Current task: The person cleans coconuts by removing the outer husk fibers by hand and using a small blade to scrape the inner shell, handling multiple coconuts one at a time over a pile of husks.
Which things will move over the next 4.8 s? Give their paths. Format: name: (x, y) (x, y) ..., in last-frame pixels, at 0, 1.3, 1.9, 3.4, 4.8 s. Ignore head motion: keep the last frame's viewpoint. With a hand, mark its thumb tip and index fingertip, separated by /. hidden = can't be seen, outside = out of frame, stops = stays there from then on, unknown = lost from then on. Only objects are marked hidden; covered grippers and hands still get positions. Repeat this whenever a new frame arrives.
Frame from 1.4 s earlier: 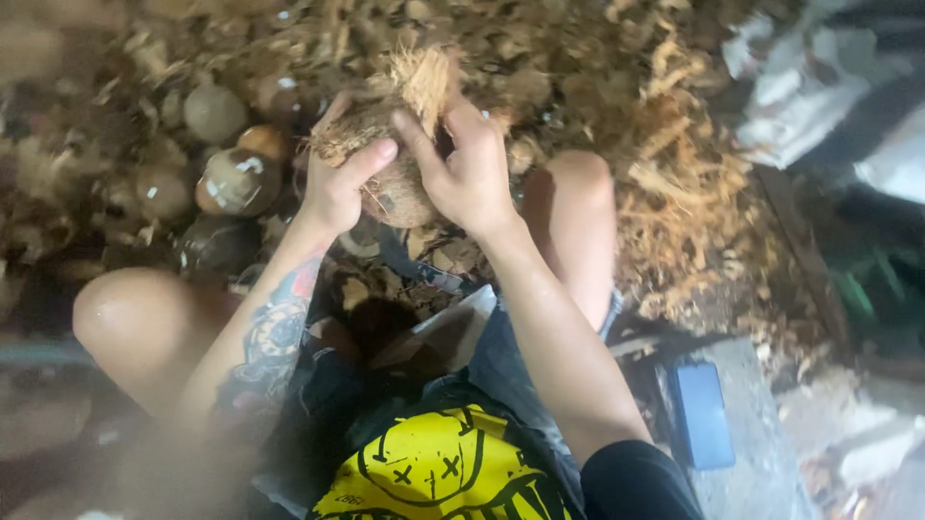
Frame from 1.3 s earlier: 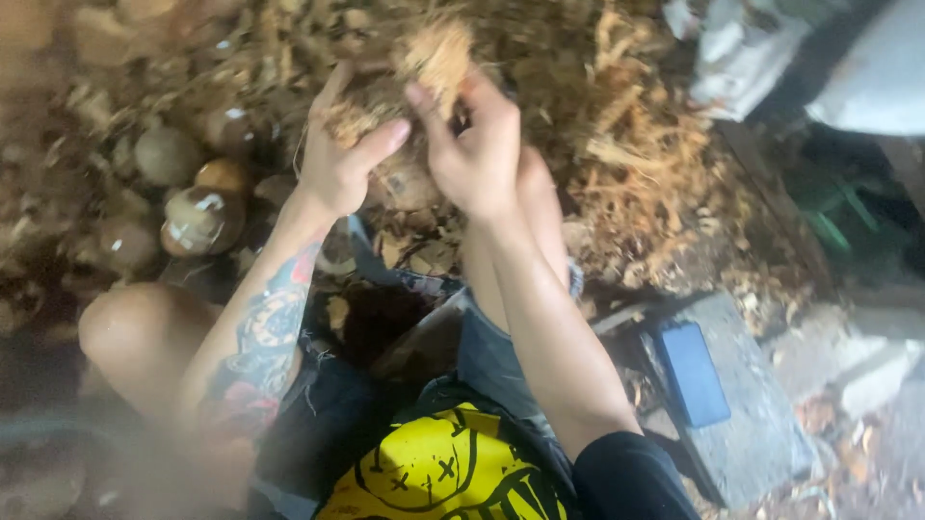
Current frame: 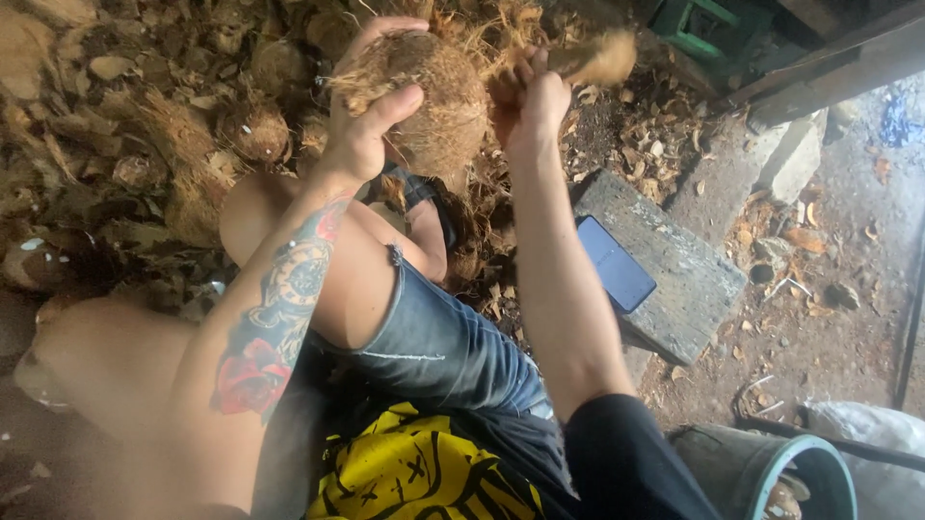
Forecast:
coconut: (422, 104) (430, 85) (404, 111) (167, 291) (103, 436)
narrow tuft of husk fiber: hidden (392, 11) (407, 75) outside hidden
left hand: (415, 92)/(422, 40) (449, 89)/(391, 26) (449, 148)/(416, 52) (212, 338)/(90, 222) (162, 451)/outside
right hand: (525, 63)/(524, 53) (491, 43)/(453, 42) (400, 89)/(414, 93) outside/(216, 8) (96, 440)/(77, 368)

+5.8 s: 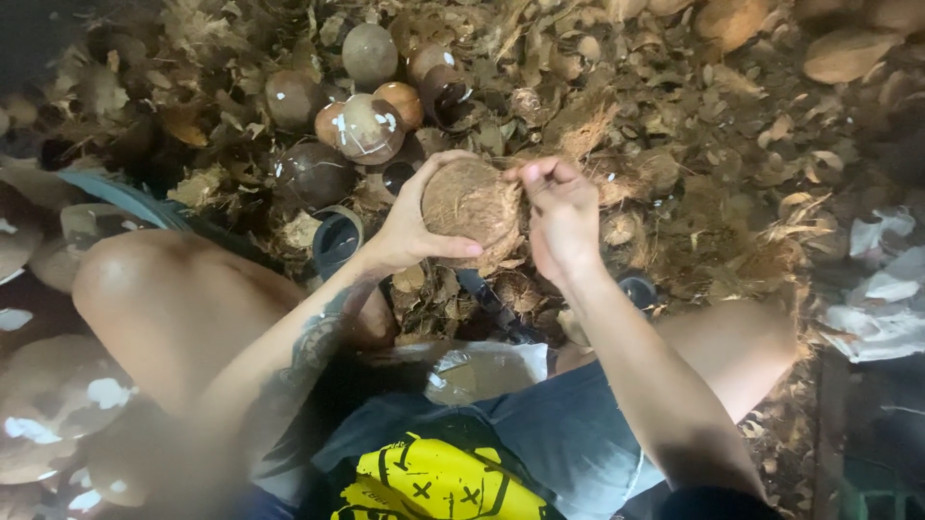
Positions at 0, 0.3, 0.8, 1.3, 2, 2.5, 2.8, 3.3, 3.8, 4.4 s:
coconut: (470, 209) (463, 215) (466, 217) (468, 221) (465, 231) (444, 210) (443, 203) (430, 183) (444, 206) (444, 206)
curved knife: (493, 308) (493, 308) (493, 308) (493, 308) (493, 308) (493, 308) (487, 296) (548, 276) (484, 307) (493, 313)
left hand: (480, 256)/(475, 155) (477, 267)/(469, 160) (482, 266)/(468, 162) (486, 268)/(472, 166) (493, 271)/(477, 184) (412, 167)/(453, 147) (401, 160)/(453, 161) (407, 143)/(431, 139) (427, 168)/(443, 173) (428, 170)/(431, 170)
right hand: (528, 168)/(523, 174) (578, 152)/(587, 147) (502, 208)/(501, 189) (568, 170)/(561, 171) (487, 217)/(486, 224) (528, 277)/(523, 273) (489, 322)/(500, 280) (523, 305)/(520, 303) (495, 353)/(494, 357) (489, 350)/(489, 361)

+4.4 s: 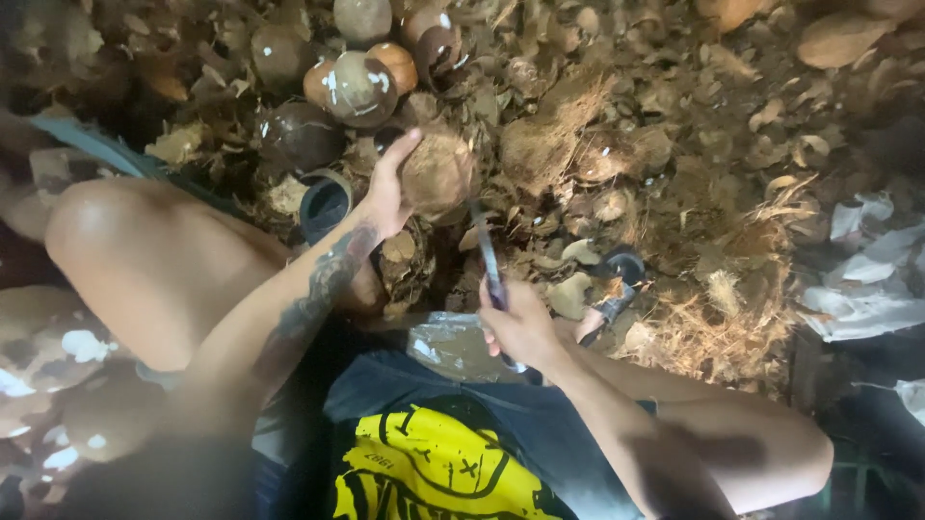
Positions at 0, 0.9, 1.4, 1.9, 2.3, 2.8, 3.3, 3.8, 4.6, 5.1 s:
coconut: (437, 173) (430, 184) (426, 181) (424, 186) (417, 173) (422, 172) (422, 166) (437, 191) (427, 185) (436, 181)
curved knife: (490, 264) (663, 417) (473, 285) (475, 283) (474, 260) (485, 261) (598, 381) (585, 274) hidden (532, 270)
left hand: (422, 133)/(424, 137) (404, 144)/(452, 164) (405, 141)/(428, 148) (406, 144)/(427, 150) (398, 138)/(426, 145) (403, 145)/(423, 145) (406, 136)/(416, 126) (433, 147)/(447, 153) (395, 144)/(439, 163) (406, 136)/(432, 142)
right hand: (481, 316)/(480, 327) (518, 389)/(524, 390) (476, 323)/(478, 325) (479, 318)/(483, 320) (480, 309)/(477, 308) (474, 302)/(475, 304) (492, 329)/(483, 342) (503, 298)/(504, 304) (566, 388)/(543, 386) (487, 318)/(486, 324)

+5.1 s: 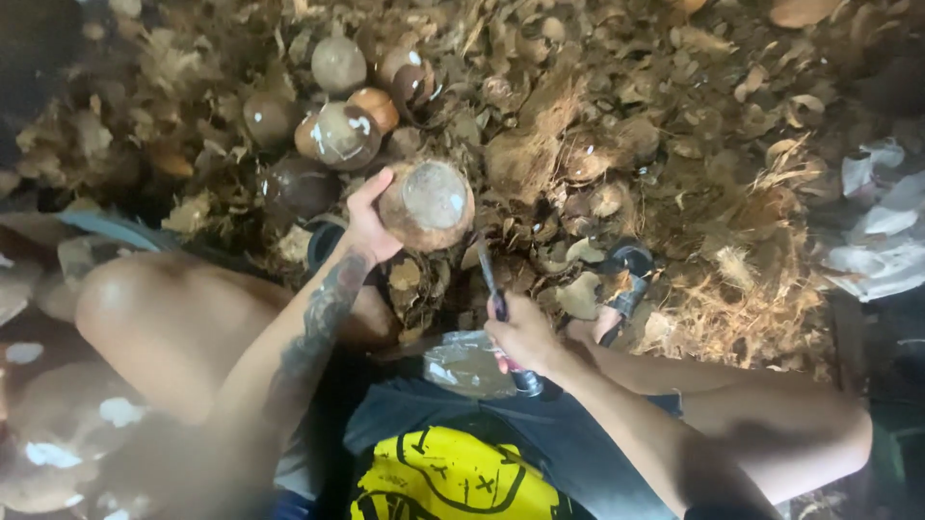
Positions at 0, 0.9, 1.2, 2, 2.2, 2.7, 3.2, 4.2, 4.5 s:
coconut: (426, 205) (421, 212) (425, 202) (429, 208) (433, 203) (418, 203) (419, 200) (421, 213) (424, 228)
curved knife: (490, 277) (644, 382) (492, 266) (484, 267) (488, 274) (496, 274) (594, 344) (490, 277) (548, 266)
left hand: (391, 168)/(417, 169) (399, 179)/(411, 177) (387, 162)/(416, 162) (420, 181)/(426, 167) (443, 196)/(435, 162) (414, 175)/(420, 158) (406, 178)/(411, 165) (392, 178)/(419, 169) (396, 183)/(425, 190)
right hand: (493, 329)/(492, 335) (492, 316)/(495, 322) (495, 327)/(498, 332) (498, 322)/(502, 326) (490, 335)/(497, 335) (496, 316)/(498, 325) (508, 334)/(512, 343) (491, 319)/(492, 325) (503, 337)/(508, 337)

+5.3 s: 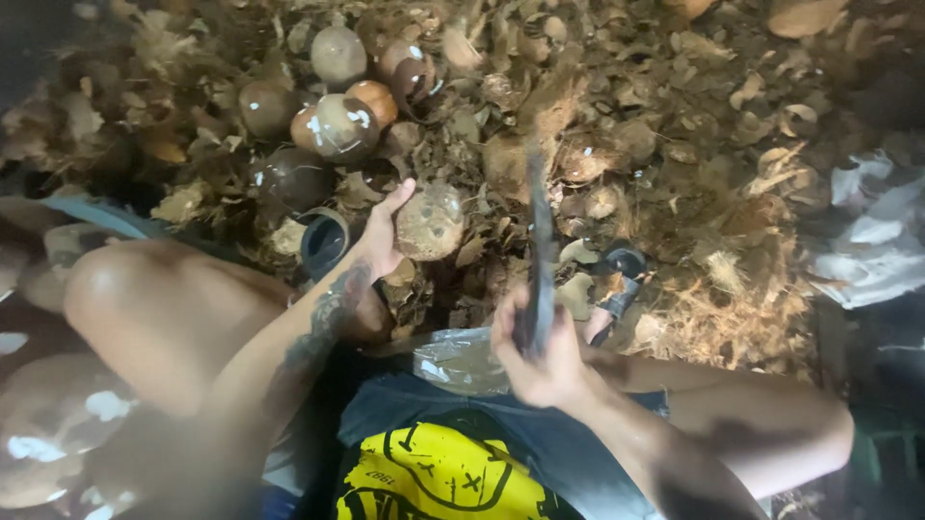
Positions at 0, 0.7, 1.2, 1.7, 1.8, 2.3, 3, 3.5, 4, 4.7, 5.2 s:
coconut: (428, 221) (425, 223) (426, 209) (418, 196) (417, 191) (421, 188) (424, 200) (425, 192) (409, 191) (421, 203) (418, 214)
curved knife: (541, 267) (665, 395) (510, 251) (511, 275) (509, 276) (485, 260) (474, 264) (498, 241) (507, 268) (509, 265) (495, 247)
left hand: (413, 178)/(435, 188) (413, 184)/(438, 196) (399, 177)/(425, 173) (381, 165)/(406, 154) (366, 155)/(408, 137) (405, 177)/(415, 150) (419, 190)/(417, 148) (403, 175)/(416, 156) (376, 155)/(411, 144) (393, 161)/(419, 168) (406, 166)/(421, 174)
right hand: (494, 325)/(504, 330) (514, 351)/(524, 355) (490, 338)/(497, 325) (497, 310)/(495, 313) (503, 319)/(500, 323) (480, 316)/(483, 307) (482, 316)/(481, 317) (471, 335)/(477, 316) (496, 308)/(493, 309) (489, 309)/(490, 315) (491, 304)/(500, 302)

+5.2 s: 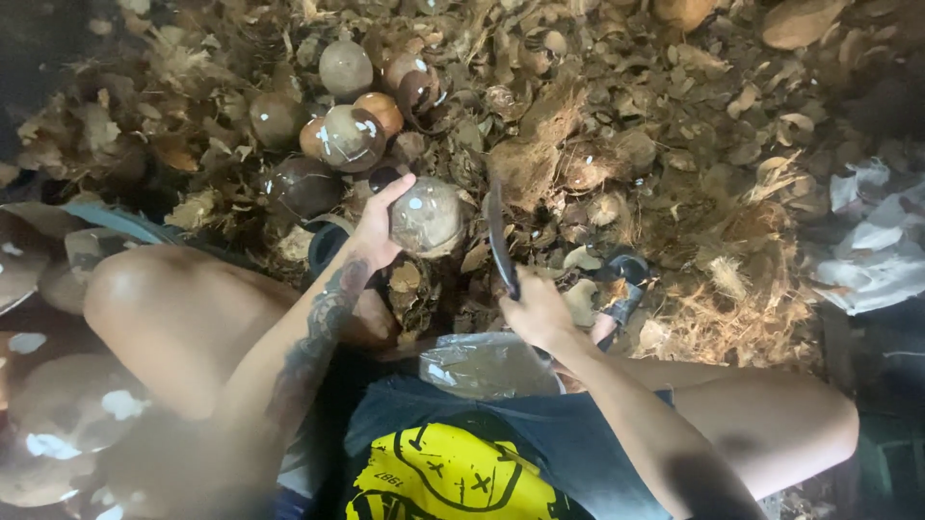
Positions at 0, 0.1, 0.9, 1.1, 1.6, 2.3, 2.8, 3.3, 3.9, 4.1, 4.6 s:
curved knife: (500, 248) (503, 247) (663, 291) (485, 270) (664, 443) (489, 282) (615, 238) (530, 285) (521, 280) (638, 285) (552, 283)
left hand: (413, 169)/(427, 178) (400, 158)/(430, 169) (423, 187)/(435, 195) (424, 178)/(434, 181) (438, 199)/(443, 200) (430, 183)/(439, 192) (420, 179)/(433, 185) (417, 168)/(435, 178) (422, 178)/(441, 185) (407, 179)/(431, 187) (425, 177)/(438, 190)
right hand: (497, 305)/(506, 303) (507, 306)/(514, 302) (531, 334)/(534, 356) (487, 314)/(487, 321) (510, 341)/(510, 346) (484, 325)/(486, 323) (515, 333)/(528, 321) (509, 316)/(503, 349) (491, 337)/(502, 330) (516, 360)/(539, 355) (506, 325)/(508, 342)

